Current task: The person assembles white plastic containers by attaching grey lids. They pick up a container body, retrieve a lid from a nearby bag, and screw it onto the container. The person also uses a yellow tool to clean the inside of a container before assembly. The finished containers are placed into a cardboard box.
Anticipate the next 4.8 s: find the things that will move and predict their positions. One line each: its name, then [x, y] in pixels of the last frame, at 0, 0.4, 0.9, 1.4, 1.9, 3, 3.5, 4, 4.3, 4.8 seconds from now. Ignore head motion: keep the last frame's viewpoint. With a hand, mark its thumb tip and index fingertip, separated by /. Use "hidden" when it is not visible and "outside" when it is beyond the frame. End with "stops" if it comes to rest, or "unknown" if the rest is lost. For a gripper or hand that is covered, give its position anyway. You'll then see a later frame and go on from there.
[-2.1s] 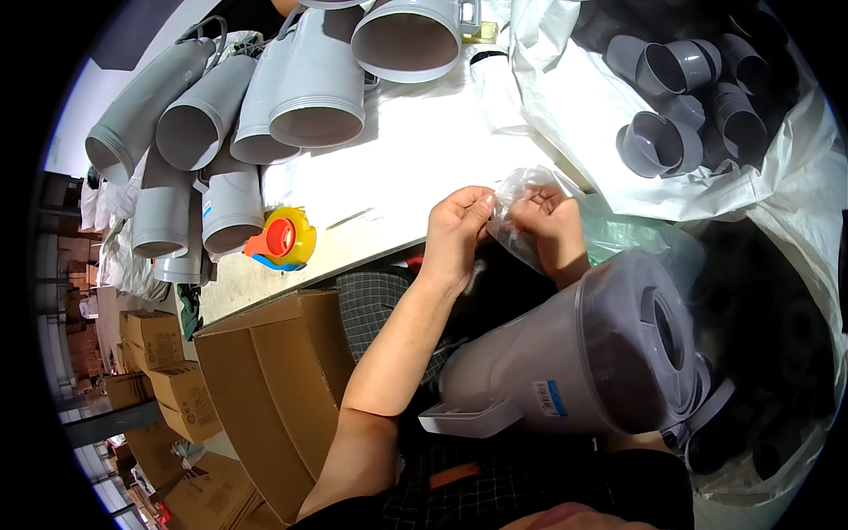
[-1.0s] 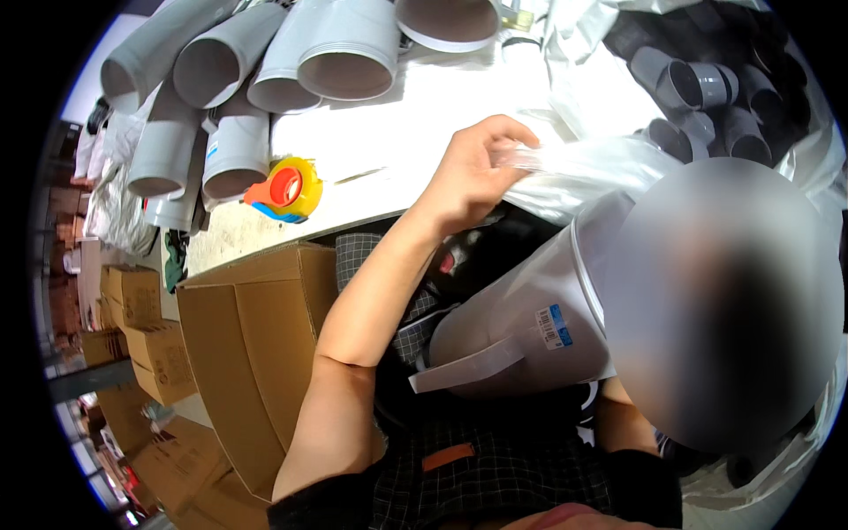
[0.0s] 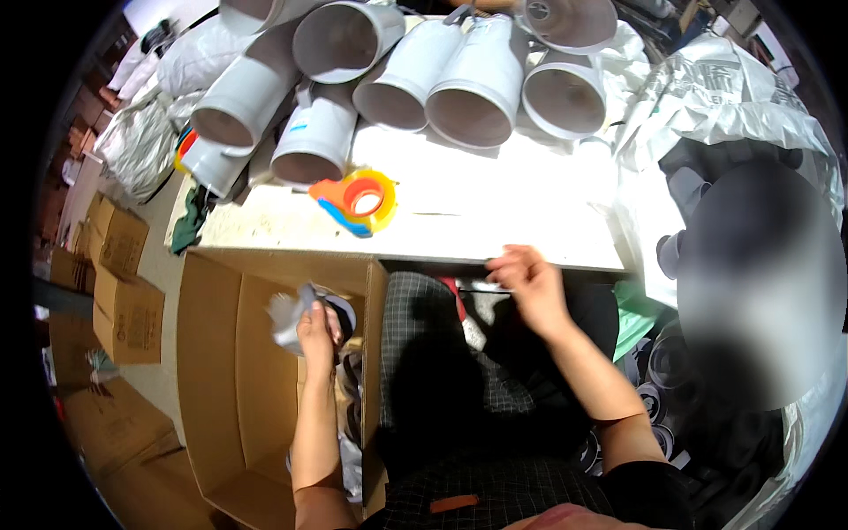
light grey thermos shell: [315, 322] [357, 311] [342, 325] stops
clear plastic bag: [302, 319] [357, 309] [342, 325] stops
light grey thermos shell: [570, 21] [581, 25] [504, 160] [434, 256] [484, 247] [508, 343] [573, 353] [553, 373] [542, 370] [573, 394]
grey ring-shaped lid: hidden hidden hidden hidden hidden [655, 414] [721, 293] [617, 309] [603, 302] [666, 362]
left hand: [321, 306]/[335, 325] [341, 310]/[346, 313] [365, 230]/[423, 205] [329, 338]/[312, 308] [355, 278]/[366, 258] [493, 206]/[473, 242] [627, 292]/[602, 210] [597, 359]/[563, 238] [577, 350]/[594, 284] [493, 360]/[494, 364]
right hand: [506, 272]/[504, 253] [607, 53]/[645, 50] [474, 302]/[483, 307] [615, 260]/[645, 223] [661, 275]/[686, 256] [622, 405]/[632, 402] [739, 314]/[719, 287] [669, 339]/[646, 278] [587, 353]/[641, 297] [700, 346]/[681, 352]

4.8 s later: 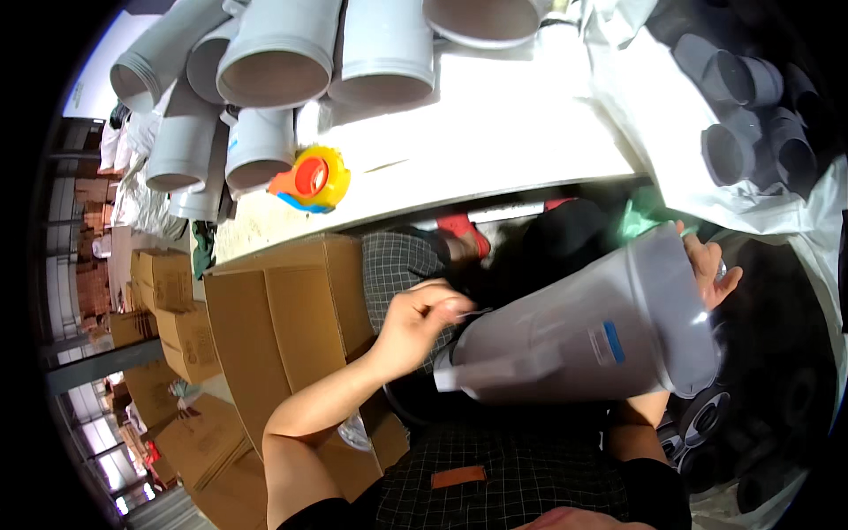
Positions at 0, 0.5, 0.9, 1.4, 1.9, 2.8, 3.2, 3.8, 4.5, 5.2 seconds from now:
light grey thermos shell: [576, 338] [574, 321] [574, 321] [574, 321] [574, 321] [574, 321] [474, 238] [322, 404] [277, 470] hidden
grey ring-shaped lid: [678, 311] [675, 276] [675, 276] [675, 276] [675, 276] [675, 276] [409, 102] hidden hidden hidden
clear plastic bag: hidden [513, 125] [495, 114] [520, 109] [486, 83] [614, 228] [466, 203] [321, 405] [277, 470] hidden
light grey thermos shell: [484, 19] [484, 19] [484, 19] [484, 19] [484, 19] [484, 19] [484, 19] [484, 19] [453, 101] [470, 199]
grey cup cap: [729, 152] [729, 152] [729, 152] [729, 152] [729, 152] [729, 152] [729, 152] [729, 152] [729, 152] [747, 176]
left hand: [457, 311]/[463, 314] [487, 105]/[481, 111] [469, 83]/[471, 94] [488, 116]/[481, 103] [444, 85]/[463, 90] [574, 316]/[579, 300] [453, 420]/[455, 415] [293, 415]/[292, 406] [353, 292]/[399, 242] [317, 286]/[342, 256]
right hand: [739, 276]/[712, 285] [688, 171]/[657, 171] [560, 176]/[555, 180] [530, 191]/[531, 189] [505, 164]/[503, 123] [695, 242]/[689, 219] [538, 312]/[523, 301] [424, 309]/[418, 301] [475, 195]/[488, 162] [752, 163]/[749, 159]

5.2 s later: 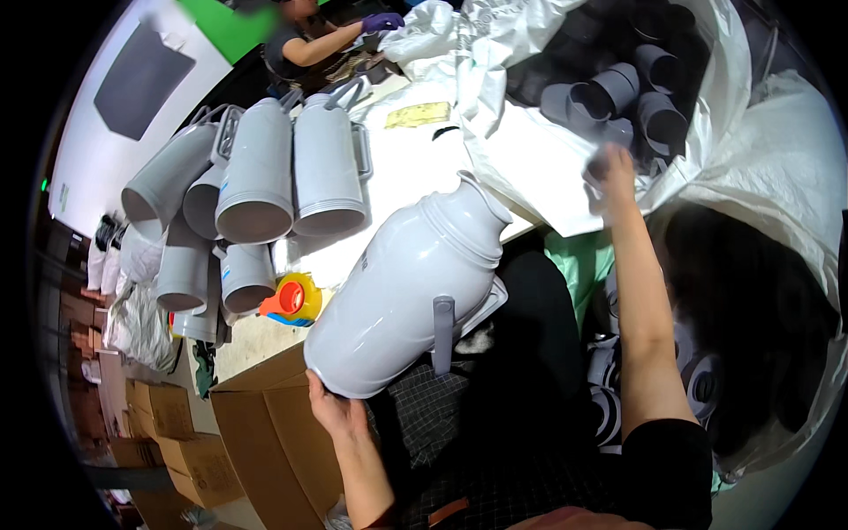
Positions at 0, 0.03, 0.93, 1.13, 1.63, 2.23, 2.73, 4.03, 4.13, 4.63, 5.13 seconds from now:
light grey thermos shell: [404, 291] [406, 288] [352, 375] [449, 344] [430, 339] [425, 354] [491, 350] [477, 316] [477, 316] [429, 344] [286, 471]
grey ring-shaped lid: hidden hidden [617, 300] [620, 303] [426, 267] [411, 279] [565, 310] [523, 275] [523, 275] [428, 240] hidden
clear plastic bag: hidden hidden hidden hidden hidden hidden hidden [456, 259] [487, 251] [479, 281] [283, 460]
left hand: [302, 369]/[317, 349] [305, 365]/[320, 345] [250, 394]/[262, 385] [379, 301]/[373, 314] [387, 312]/[389, 212] [434, 330]/[393, 281] [408, 347]/[411, 338] [423, 249]/[430, 260] [425, 289]/[427, 294] [420, 453]/[416, 453] [302, 494]/[313, 482]
right hand: [605, 152]/[610, 150] [599, 155]/[614, 150] [546, 346]/[553, 317] [635, 296]/[663, 276] [509, 255]/[482, 218] [445, 331]/[464, 262] [615, 242]/[597, 268] [505, 222]/[504, 223] [549, 214]/[548, 215] [524, 369]/[516, 343] [349, 443]/[331, 421]

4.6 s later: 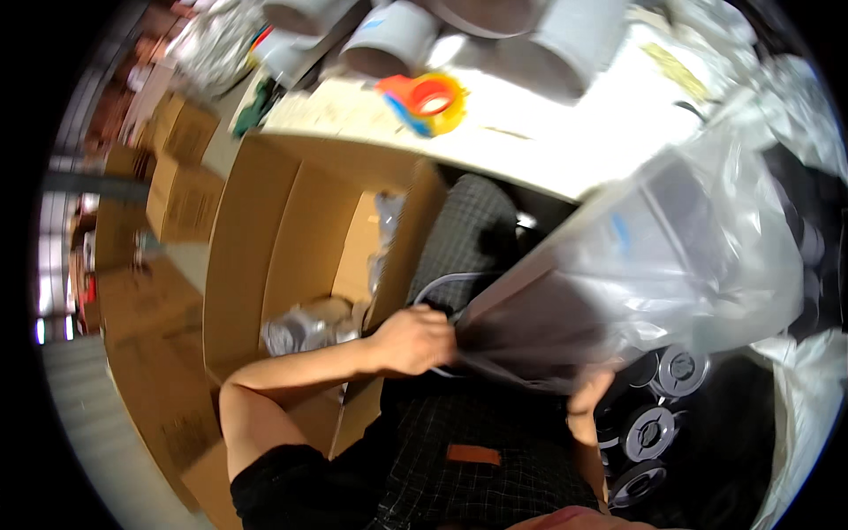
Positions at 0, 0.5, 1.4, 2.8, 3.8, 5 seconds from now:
light grey thermos shell: [583, 285] [288, 275] hidden hidden hidden hidden
clear plastic bag: [643, 265] [290, 255] hidden hidden hidden hidden
light grey thermos shell: [484, 13] [484, 13] [358, 76] [561, 155] [548, 203] [630, 305]
grey cup cap: hidden hidden hidden [758, 240] [715, 267] hidden
left hand: [446, 354]/[441, 351] [283, 307]/[305, 299] [294, 227]/[296, 215] [371, 154]/[371, 128] [339, 176]/[365, 160] [638, 203]/[610, 200]
right hand: [595, 363]/[605, 334] [392, 297]/[390, 257] [530, 151]/[590, 29] [747, 249]/[767, 237] [747, 281]/[744, 234] [698, 360]/[721, 347]

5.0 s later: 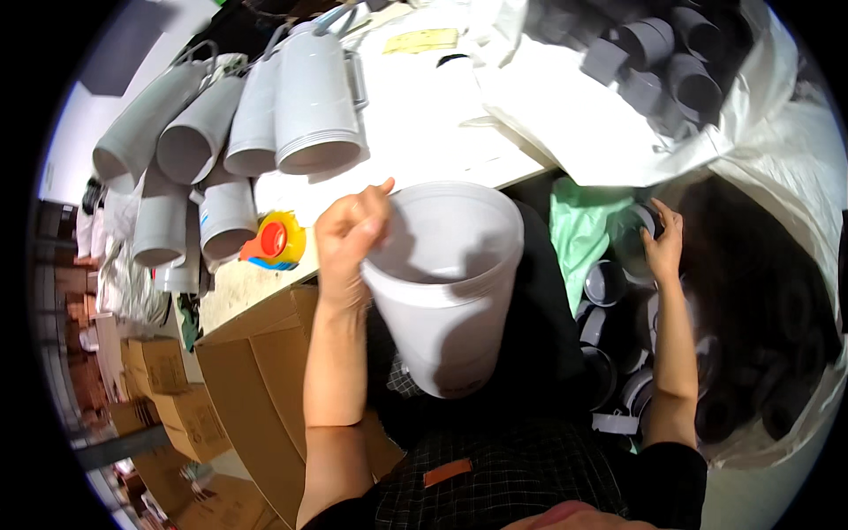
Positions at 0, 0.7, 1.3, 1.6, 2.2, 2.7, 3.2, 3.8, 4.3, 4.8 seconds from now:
light grey thermos shell: [445, 285] [439, 310] [447, 314] [445, 299] [457, 296] [530, 340] [507, 313] [507, 313] [380, 279] [314, 353]
grey ring-shaped lid: [636, 236] [448, 230] [453, 228] [447, 205] [463, 200] [599, 292] [566, 264] hidden hidden hidden
clear plastic bag: hidden hidden hidden hidden hidden hidden [393, 146] [478, 180] [356, 253] [313, 353]
left hand: [371, 225]/[364, 237] [375, 291]/[361, 170] [446, 287]/[395, 220] [442, 252]/[398, 197] [370, 168]/[411, 168] [461, 190]/[456, 189] [381, 127]/[396, 137] [449, 222]/[454, 213] [440, 429]/[434, 426] [298, 373]/[303, 362]
right hand: [646, 229]/[654, 201] [551, 220]/[505, 151] [458, 293]/[492, 208] [455, 255]/[470, 185] [479, 242]/[497, 196] [650, 204]/[625, 226] [463, 180]/[461, 176] [517, 184]/[515, 162] [446, 367]/[429, 321] [438, 361]/[427, 335]

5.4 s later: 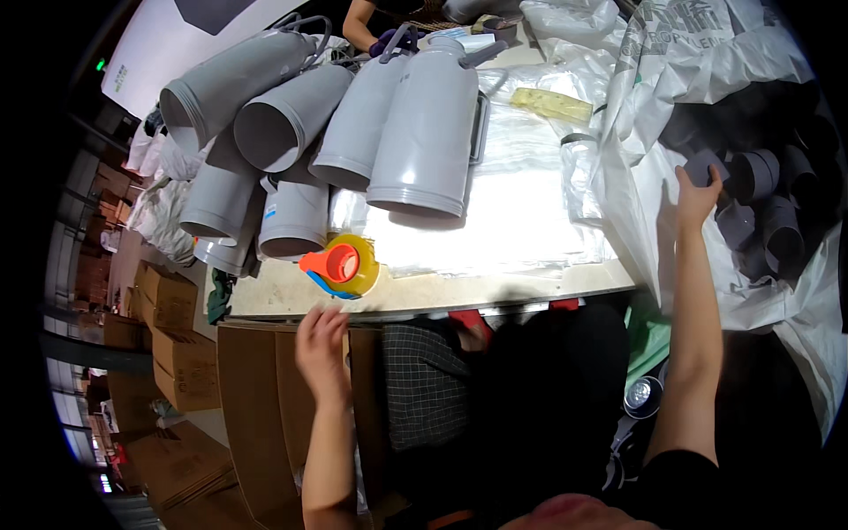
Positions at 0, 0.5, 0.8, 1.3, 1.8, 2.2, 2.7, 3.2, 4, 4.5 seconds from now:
light grey thermos shell: [427, 132] [444, 166] [432, 302] [396, 407] [499, 389] [522, 436] [499, 456] [546, 429] [577, 414] [589, 398]
grey cup cap: [704, 168] [635, 381] [690, 361] [583, 441] hidden hidden hidden hidden hidden hidden
grey ring-shaped lid: hidden hidden hidden [710, 404] [692, 367] [647, 512] outside [612, 478] [667, 419] [674, 388]
light grey thermos shell: [232, 86] [232, 86] [232, 86] [232, 86] [232, 86] [232, 86] [232, 86] [420, 397] [521, 185] [678, 80]
left hand: [321, 323]/[318, 305] [343, 260]/[350, 247] [290, 364]/[307, 344] [229, 455]/[219, 397] [431, 327]/[446, 341] [531, 483]/[543, 259] [529, 471]/[491, 392] [529, 411]/[490, 375] [377, 252]/[406, 215] [638, 95]/[654, 110]
right hand: [679, 165]/[712, 163] [632, 383]/[662, 351] [679, 363]/[700, 315] [575, 435]/[579, 402] [698, 352]/[710, 357] [590, 472]/[639, 379] [537, 487]/[636, 388] [661, 430]/[667, 414] [718, 374]/[703, 386] [725, 359]/[704, 366]

